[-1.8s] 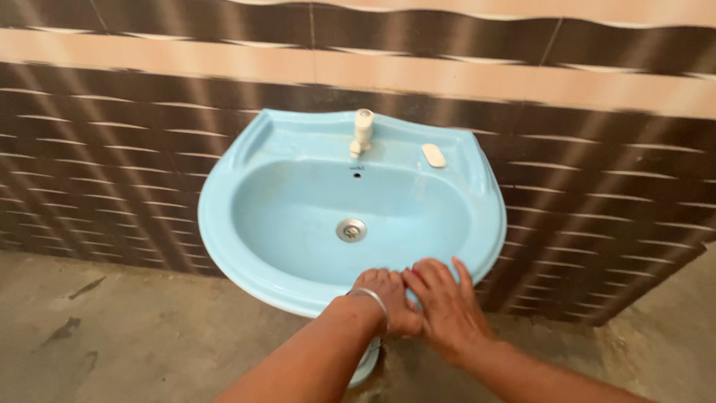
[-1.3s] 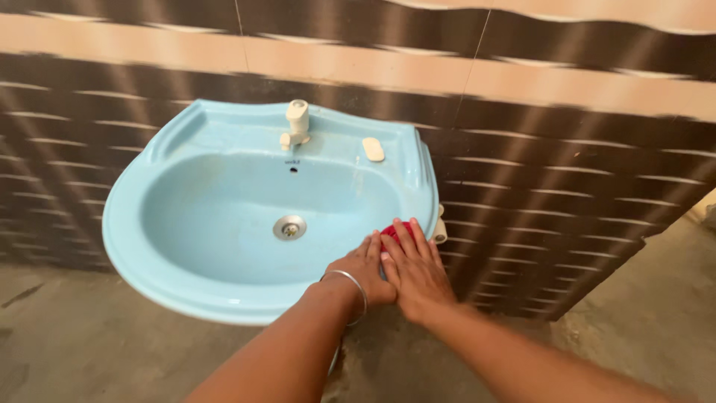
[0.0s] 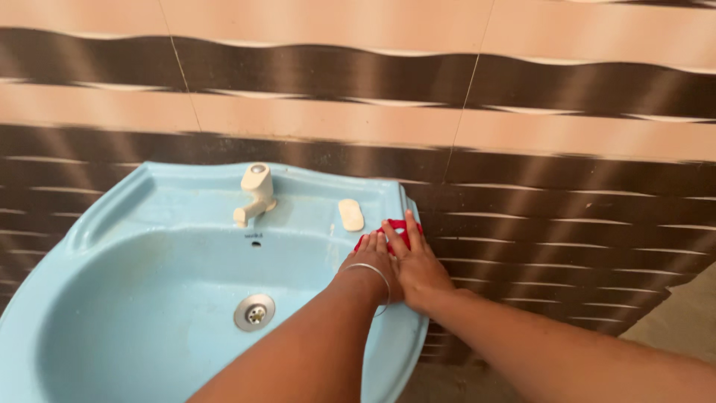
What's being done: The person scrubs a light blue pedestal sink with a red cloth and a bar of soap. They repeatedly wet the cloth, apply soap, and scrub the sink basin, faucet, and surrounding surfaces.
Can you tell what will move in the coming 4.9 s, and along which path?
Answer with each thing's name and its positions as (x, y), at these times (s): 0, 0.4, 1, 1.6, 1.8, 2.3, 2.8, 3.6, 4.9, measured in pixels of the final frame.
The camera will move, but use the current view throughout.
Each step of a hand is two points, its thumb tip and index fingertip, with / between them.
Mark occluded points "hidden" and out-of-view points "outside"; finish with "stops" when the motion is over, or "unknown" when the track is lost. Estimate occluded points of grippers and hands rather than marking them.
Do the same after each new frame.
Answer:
red cloth: (389, 233) (390, 263) (411, 332) (390, 218) (392, 201) (391, 196) (384, 199) (361, 204) (361, 227)
white soap bar: (351, 214) (351, 214) (351, 214) (351, 214) (351, 214) (351, 214) (351, 214) (326, 199) (290, 207)
left hand: (395, 279)/(390, 242) (395, 308)/(393, 282) (386, 352)/(389, 311) (416, 237)/(409, 220) (408, 221)/(415, 202) (407, 214)/(417, 196) (401, 230)/(409, 211) (325, 215)/(324, 197) (355, 254)/(353, 215)
right hand: (386, 260)/(382, 220) (397, 299)/(395, 264) (430, 344)/(417, 333) (379, 261)/(408, 211) (372, 234)/(400, 194) (386, 207)/(403, 205) (375, 235)/(386, 200) (354, 236)/(354, 205) (373, 235)/(358, 227)

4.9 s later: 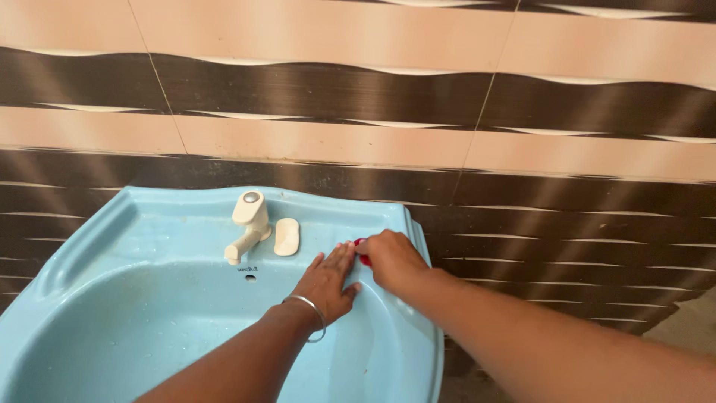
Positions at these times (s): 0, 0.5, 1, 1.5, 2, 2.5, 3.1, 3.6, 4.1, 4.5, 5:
red cloth: (362, 251) (344, 194) (331, 215) (356, 242) (357, 244) (358, 247) (365, 314) (314, 334) (324, 387) outside outside
left hand: (357, 283)/(354, 239) (327, 191)/(335, 191) (321, 220)/(320, 219) (348, 266)/(357, 257) (355, 281)/(354, 242) (355, 287)/(356, 249) (375, 363)/(369, 314) (315, 374)/(313, 333) outside/(312, 388) outside (318, 387)/(321, 372)
right hand: (376, 260)/(359, 250) (361, 193)/(343, 191) (341, 214)/(339, 215) (383, 255)/(374, 254) (385, 276)/(372, 257) (380, 267)/(371, 263) (389, 329)/(387, 329) (349, 339)/(349, 341) (341, 384)/(328, 372) outside (349, 382)/(350, 383)

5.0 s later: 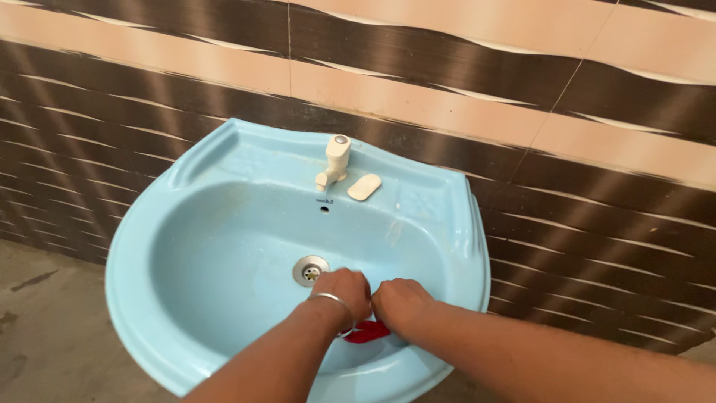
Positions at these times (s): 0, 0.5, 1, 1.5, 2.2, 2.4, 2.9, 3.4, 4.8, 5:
red cloth: (367, 331) (388, 322) hidden hidden hidden (365, 369) (345, 365) (326, 362) (268, 334) (273, 319)
left hand: (360, 314)/(361, 306) (380, 337)/(381, 336) (314, 374)/(293, 374) (409, 337)/(395, 343) (350, 353)/(324, 346) (363, 360)/(334, 355) (403, 347)/(390, 351) (326, 355)/(302, 366) (254, 357)/(251, 335) (265, 343)/(265, 310)
right hand: (390, 312)/(389, 314) (394, 323)/(394, 322) (316, 375)/(310, 369) (417, 338)/(411, 334) (367, 370)/(348, 352) (395, 378)/(361, 362) (426, 339)/(422, 345) (342, 357)/(343, 358) (283, 343)/(278, 334) (291, 320)/(284, 317)

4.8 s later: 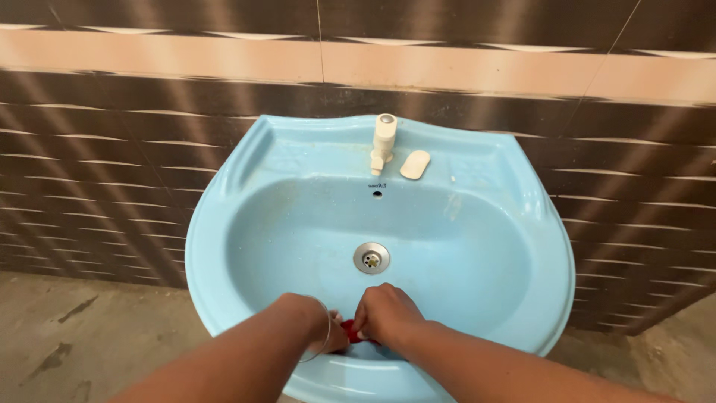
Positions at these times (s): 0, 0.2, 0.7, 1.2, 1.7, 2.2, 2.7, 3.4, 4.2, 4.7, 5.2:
red cloth: (350, 331) (348, 316) (339, 262) (341, 285) (357, 285) (373, 285) (373, 270) (311, 275) (282, 297) (323, 340) (248, 227)
left hand: (346, 355)/(332, 334) (347, 340)/(335, 309) (359, 286)/(340, 251) (363, 307)/(339, 278) (383, 354)/(366, 328) (395, 305)/(375, 280) (401, 299)/(375, 260) (321, 343)/(299, 256) (268, 287)/(271, 251) (236, 260)/(233, 203) (250, 225)/(225, 199)
right hand: (366, 337)/(359, 330) (366, 314)/(359, 313) (353, 260)/(353, 262) (362, 284)/(365, 280) (400, 351)/(397, 354) (392, 277)/(394, 278) (392, 267)/(391, 270) (319, 293)/(312, 292) (287, 287)/(284, 287) (338, 348)/(328, 342) (263, 234)/(259, 232)

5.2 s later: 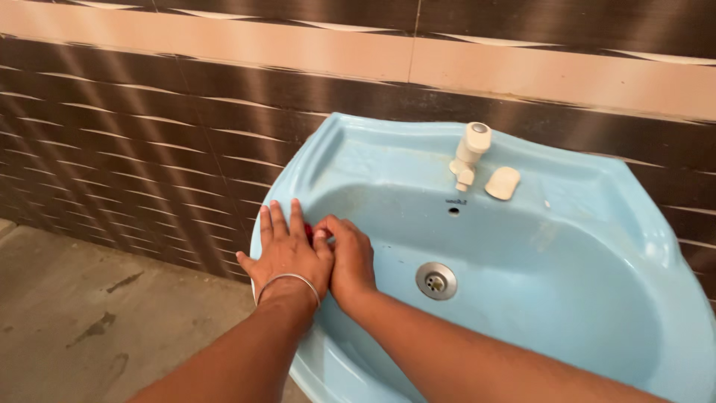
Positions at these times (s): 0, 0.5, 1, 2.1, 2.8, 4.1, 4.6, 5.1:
red cloth: (310, 233) (306, 198) (303, 167) (318, 169) (324, 167) hidden (305, 154) (291, 156)
left hand: (314, 232)/(290, 199) (302, 201)/(291, 172) (302, 191)/(271, 160) (307, 160)/(299, 140) (306, 156)/(299, 145) (308, 160)/(299, 116) (308, 172)/(282, 124) (305, 195)/(284, 155)
right hand: (324, 242)/(320, 240) (301, 236)/(300, 217) (320, 155)/(314, 148) (317, 190)/(317, 172) (328, 172)/(330, 169) (310, 143)/(301, 134) (310, 154)/(303, 153) (308, 193)/(287, 156)

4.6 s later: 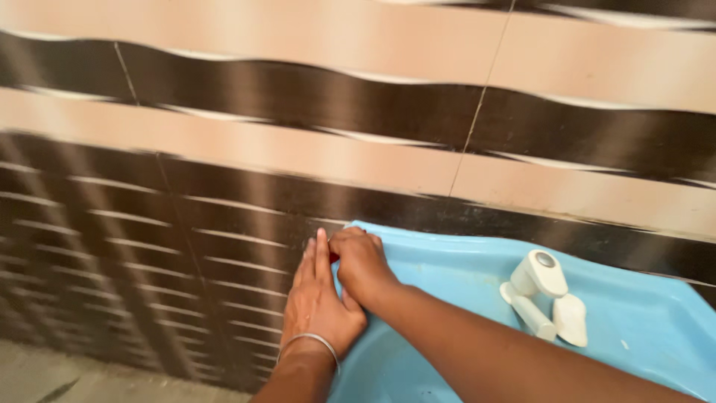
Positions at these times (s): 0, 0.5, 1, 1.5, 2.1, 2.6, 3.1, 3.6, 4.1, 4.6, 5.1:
red cloth: (333, 256) (327, 270) (328, 268) (327, 256) (310, 329) (353, 248) (370, 256) (392, 272) (406, 280) (413, 267) (466, 298)
left hand: (346, 287)/(313, 230) (345, 319)/(314, 264) (352, 313)/(311, 253) (344, 324)/(309, 257) (285, 325)/(291, 316) (342, 246)/(344, 244) (371, 291)/(373, 252) (398, 292)/(388, 268) (420, 353)/(404, 277) (428, 337)/(409, 261) (419, 301)/(424, 300)
right hand: (340, 258)/(330, 256) (352, 318)/(321, 269) (343, 288)/(319, 265) (342, 316)/(316, 258) (318, 344)/(331, 308) (357, 269)/(358, 272) (368, 313)/(365, 276) (393, 304)/(391, 288) (426, 322)/(416, 296) (426, 294)/(430, 296) (514, 319)/(504, 309)

